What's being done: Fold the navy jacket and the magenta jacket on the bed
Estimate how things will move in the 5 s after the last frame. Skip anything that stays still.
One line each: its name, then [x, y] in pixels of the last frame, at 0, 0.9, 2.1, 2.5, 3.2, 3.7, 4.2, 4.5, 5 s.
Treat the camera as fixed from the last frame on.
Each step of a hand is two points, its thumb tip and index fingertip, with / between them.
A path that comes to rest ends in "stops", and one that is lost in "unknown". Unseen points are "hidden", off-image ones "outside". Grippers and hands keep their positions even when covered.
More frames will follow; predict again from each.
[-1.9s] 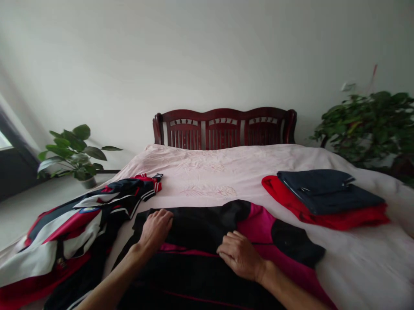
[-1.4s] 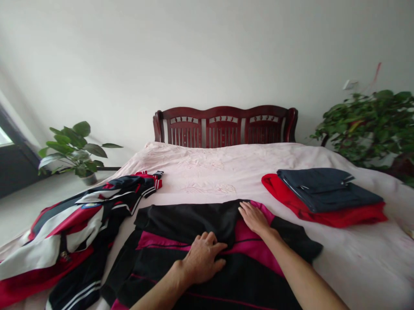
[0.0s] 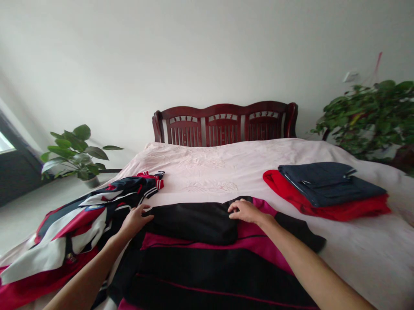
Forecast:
left hand: [154, 214]/[151, 208] [157, 153]/[155, 150] unknown
right hand: [231, 215]/[230, 214] [227, 212]/[224, 201] [229, 204]/[227, 201] [226, 200]/[228, 206] [223, 195]/[227, 202] [240, 200]/[243, 205] [259, 192]/[255, 197] [249, 204]/[247, 195] [255, 210]/[255, 200]

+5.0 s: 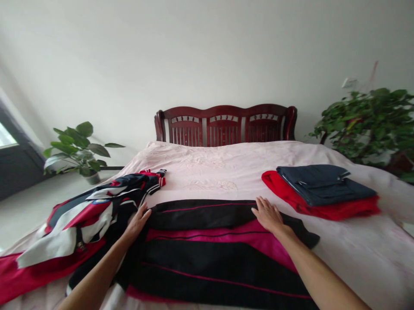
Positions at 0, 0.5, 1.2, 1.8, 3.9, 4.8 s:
left hand: [149, 210]/[149, 204] [146, 210]/[144, 214] [215, 222]/[213, 217] [201, 204]/[202, 206] [151, 210]/[147, 205] [178, 220]/[177, 207]
right hand: [253, 209]/[253, 199] [219, 227]/[216, 224] [221, 204]/[219, 206] [211, 200]/[207, 200] [225, 223]/[211, 218] [239, 210]/[243, 200]

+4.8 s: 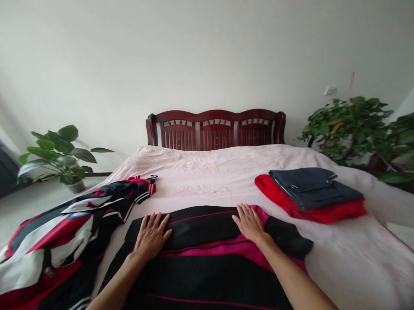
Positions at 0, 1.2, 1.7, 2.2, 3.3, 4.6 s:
magenta and black jacket: [207, 255] [212, 281] stops
left hand: [169, 230]/[168, 216] [139, 272]/[141, 251] [131, 269]/[131, 250] [129, 270]/[129, 250] [132, 266]/[129, 251] [141, 235]/[145, 225]
right hand: [233, 217]/[237, 206] [231, 273]/[227, 250] [255, 267]/[257, 245] [281, 262]/[289, 247] [293, 261]/[300, 249] [264, 242]/[266, 229]

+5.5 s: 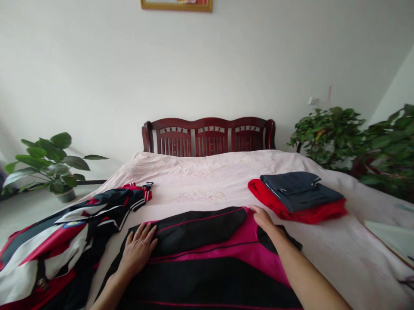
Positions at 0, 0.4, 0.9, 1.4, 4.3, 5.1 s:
magenta and black jacket: [204, 257] [206, 255] [205, 253] [205, 255] [211, 258] [223, 258]
left hand: [153, 240]/[156, 226] [154, 239]/[156, 226] [153, 239]/[156, 226] [153, 239]/[156, 226] [132, 238]/[129, 246] [157, 229]/[156, 215]
right hand: [254, 214]/[246, 205] [251, 211]/[242, 207] [254, 208]/[247, 205] [251, 213]/[244, 213] [160, 289]/[157, 253] [166, 244]/[165, 223]

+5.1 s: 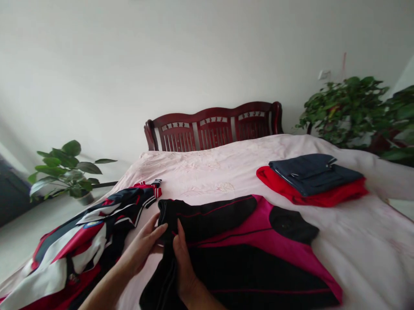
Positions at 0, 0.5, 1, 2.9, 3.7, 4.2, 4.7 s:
magenta and black jacket: [236, 248] [255, 248] [256, 249] [218, 252] [217, 247] [217, 249] [216, 253]
left hand: [169, 224]/[167, 210] [220, 210]/[206, 197] [243, 247]/[246, 228] [176, 236]/[171, 227] [224, 213]/[227, 211] [227, 225]/[233, 217] [183, 216]/[180, 207]

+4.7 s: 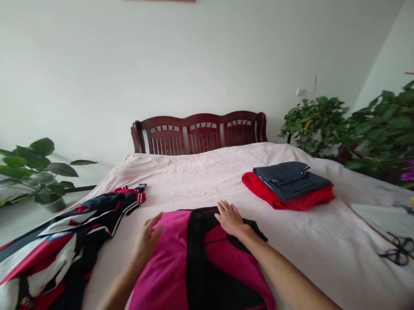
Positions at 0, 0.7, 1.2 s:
magenta and black jacket: [199, 260] [213, 256] [251, 250]
left hand: [165, 222]/[164, 214] [181, 234]/[181, 220] [289, 308]/[277, 259]

